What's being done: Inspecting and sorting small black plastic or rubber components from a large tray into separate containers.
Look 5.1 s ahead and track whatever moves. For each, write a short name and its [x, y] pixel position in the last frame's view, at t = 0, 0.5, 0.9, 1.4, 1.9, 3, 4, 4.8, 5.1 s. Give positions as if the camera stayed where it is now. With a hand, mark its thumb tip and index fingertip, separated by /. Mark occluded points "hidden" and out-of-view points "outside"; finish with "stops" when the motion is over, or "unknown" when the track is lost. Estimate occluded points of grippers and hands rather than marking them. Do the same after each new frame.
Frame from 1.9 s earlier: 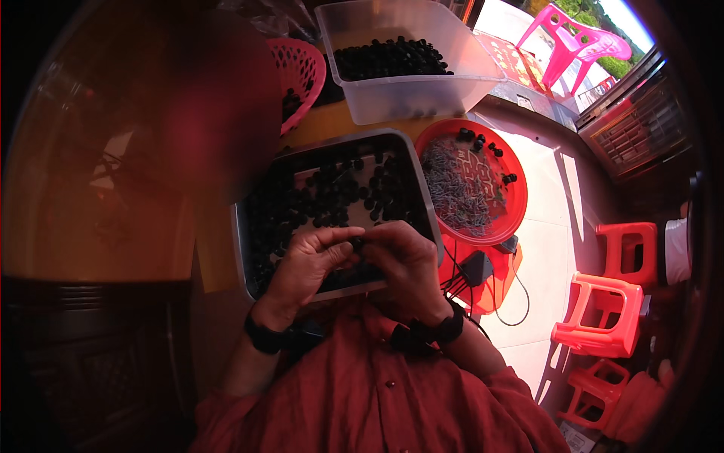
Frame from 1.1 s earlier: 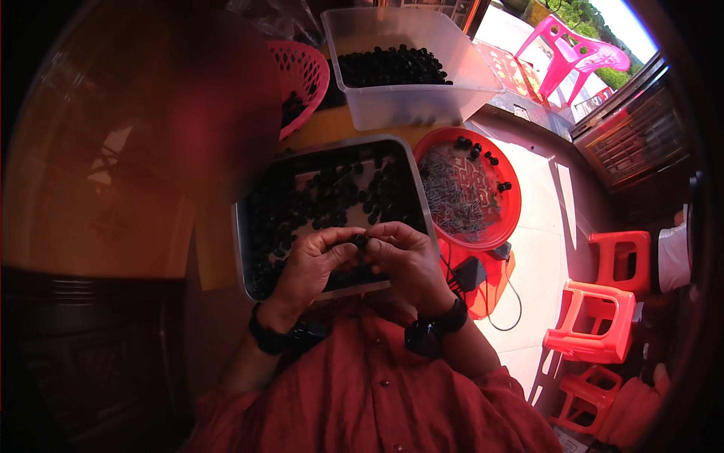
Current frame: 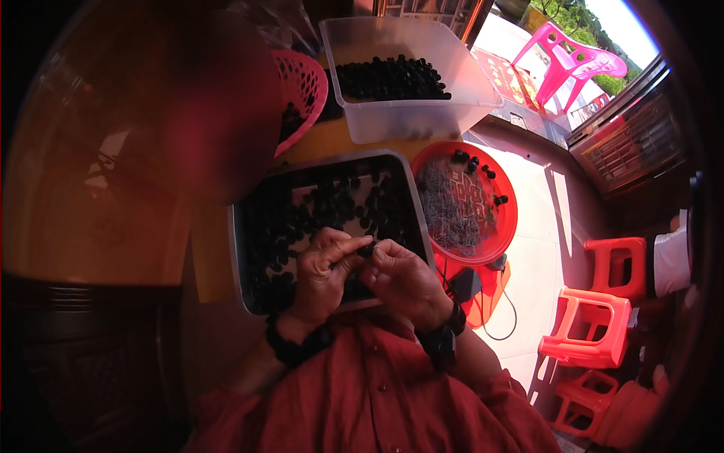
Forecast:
left hand: [359, 259]/[371, 239] [358, 260]/[369, 242] [325, 255]/[320, 217] [309, 238]/[307, 206] [343, 203]/[338, 188] [368, 238]/[366, 240] [343, 241]/[343, 230] [325, 266]/[318, 266] [325, 273]/[319, 272]
right hand: [379, 251]/[379, 253] [370, 252]/[375, 255] [439, 129]/[416, 123] [364, 253]/[348, 237] [372, 272]/[375, 260] [386, 238]/[386, 230] [379, 258]/[377, 243] [383, 249]/[373, 234] [376, 217]/[359, 194]

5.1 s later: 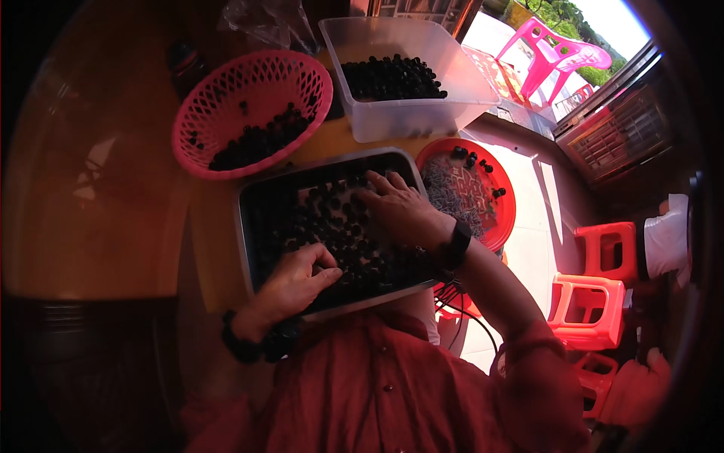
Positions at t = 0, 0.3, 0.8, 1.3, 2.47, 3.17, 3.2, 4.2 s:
small black round component: hidden hidden hidden hidden [347, 257] [369, 258] [371, 259] [351, 263]
left hand: [339, 272]/[331, 271] [338, 273]/[333, 271] [334, 258]/[333, 255] [326, 254]/[327, 241] [347, 263]/[342, 227] [364, 268]/[355, 227] [365, 268]/[357, 227] [345, 273]/[345, 256]
right hand: [384, 215]/[365, 192] [385, 232]/[380, 223] [393, 243]/[388, 238] [390, 248]/[388, 246] [361, 255]/[358, 244] [385, 247]/[377, 245] [385, 248]/[378, 247] [370, 264]/[366, 254]

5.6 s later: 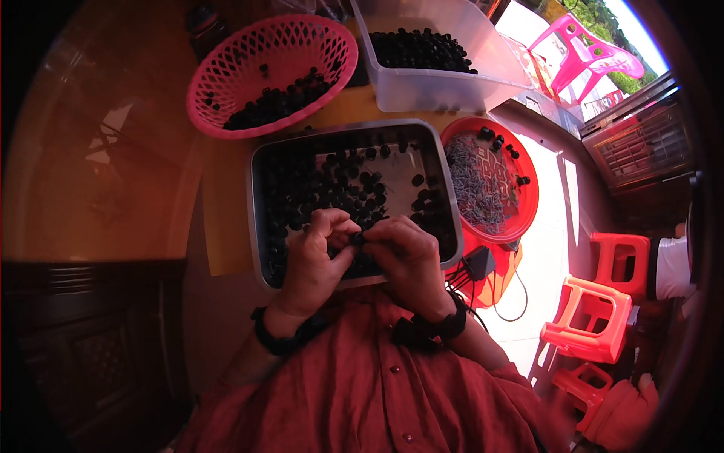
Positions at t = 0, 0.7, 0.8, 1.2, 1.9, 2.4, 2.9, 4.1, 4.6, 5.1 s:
small black round component: [356, 239] [374, 233] [377, 230] [385, 232] [388, 245] [388, 239] hidden hidden hidden hidden
left hand: [352, 248]/[350, 220] [366, 241]/[359, 201] [369, 239]/[362, 198] [375, 239]/[377, 199] [373, 246]/[391, 208] [377, 240]/[386, 207] [330, 243]/[321, 207] [354, 205]/[352, 190] [357, 190]/[360, 181] [355, 207]/[349, 195]
right hand: [372, 248]/[371, 237] [389, 232]/[384, 229] [393, 230]/[388, 229] [400, 231]/[397, 230] [393, 248]/[398, 245] [394, 240]/[403, 232] [475, 118]/[446, 111] [394, 239]/[393, 227] [414, 214]/[409, 188] [406, 208]/[403, 200]

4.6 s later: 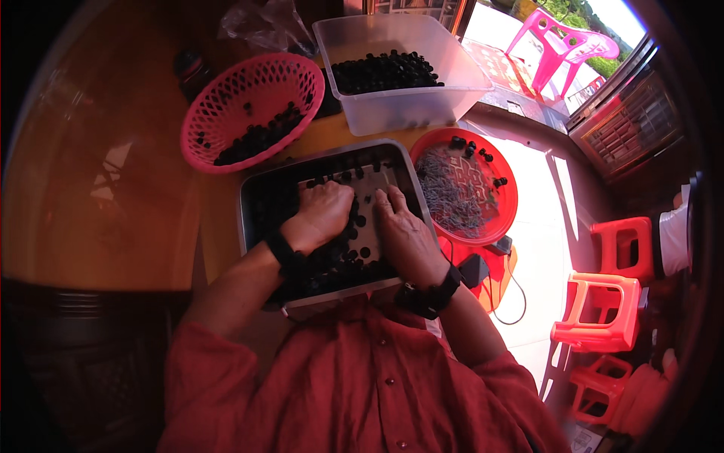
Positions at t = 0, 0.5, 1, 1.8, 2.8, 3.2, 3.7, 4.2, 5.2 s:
small black round component: hidden hidden hidden hidden [324, 233] [327, 216] [341, 226] [354, 235] [354, 250]
left hand: [337, 211]/[340, 202] [336, 227]/[330, 217] [337, 180]/[331, 175] [302, 222]/[297, 217] [328, 244]/[317, 233] [327, 225]/[324, 222] [333, 239]/[335, 226] [348, 241]/[347, 232] [351, 259]/[348, 249]
right hand: [391, 228]/[384, 203] [384, 223]/[381, 216] [381, 222]/[379, 208] [395, 212]/[390, 210] [384, 222]/[374, 221] [381, 220]/[366, 220] [395, 224]/[391, 213] [391, 235]/[389, 226] [370, 247]/[368, 241]

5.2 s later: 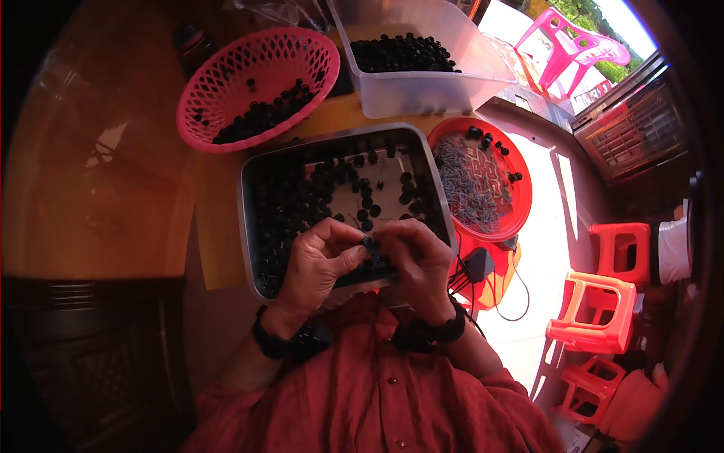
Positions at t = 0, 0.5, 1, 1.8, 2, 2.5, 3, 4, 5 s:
small black round component: [369, 241] [370, 244] [393, 233] [391, 216] [384, 213] [381, 211] [375, 226] [363, 237] [364, 234]
left hand: [366, 252]/[363, 240] [369, 257]/[365, 245] [390, 241]/[389, 228] [355, 216]/[348, 208] [360, 222]/[352, 215] [364, 225]/[363, 219] [352, 233]/[352, 219] [355, 244]/[356, 228] [356, 238]/[349, 211]
right hand: [386, 239]/[385, 233] [385, 245]/[384, 239] [403, 232]/[389, 224] [402, 218]/[394, 206] [393, 214]/[389, 206] [392, 212]/[387, 204] [382, 232]/[381, 218] [371, 244]/[373, 232] [379, 236]/[375, 229]

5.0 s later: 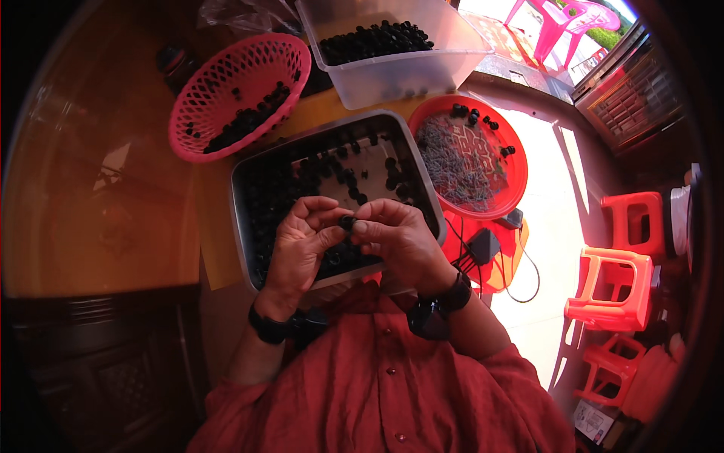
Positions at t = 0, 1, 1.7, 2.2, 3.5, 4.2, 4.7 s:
small black round component: [347, 223] [354, 230] [392, 78] hidden hidden hidden hidden
small black round cap: [345, 223] [352, 230] [392, 78] hidden hidden hidden hidden
left hand: [340, 228]/[331, 202] [346, 234]/[345, 210] [339, 228]/[322, 187] [335, 260]/[339, 230] [312, 236]/[312, 230] [274, 221]/[272, 214] [285, 215]/[288, 213]
right hand: [361, 224]/[357, 217] [360, 233]/[362, 232] [416, 99]/[402, 96] [377, 219]/[360, 200] [369, 228]/[364, 222] [349, 234]/[347, 229] [350, 221]/[349, 216]

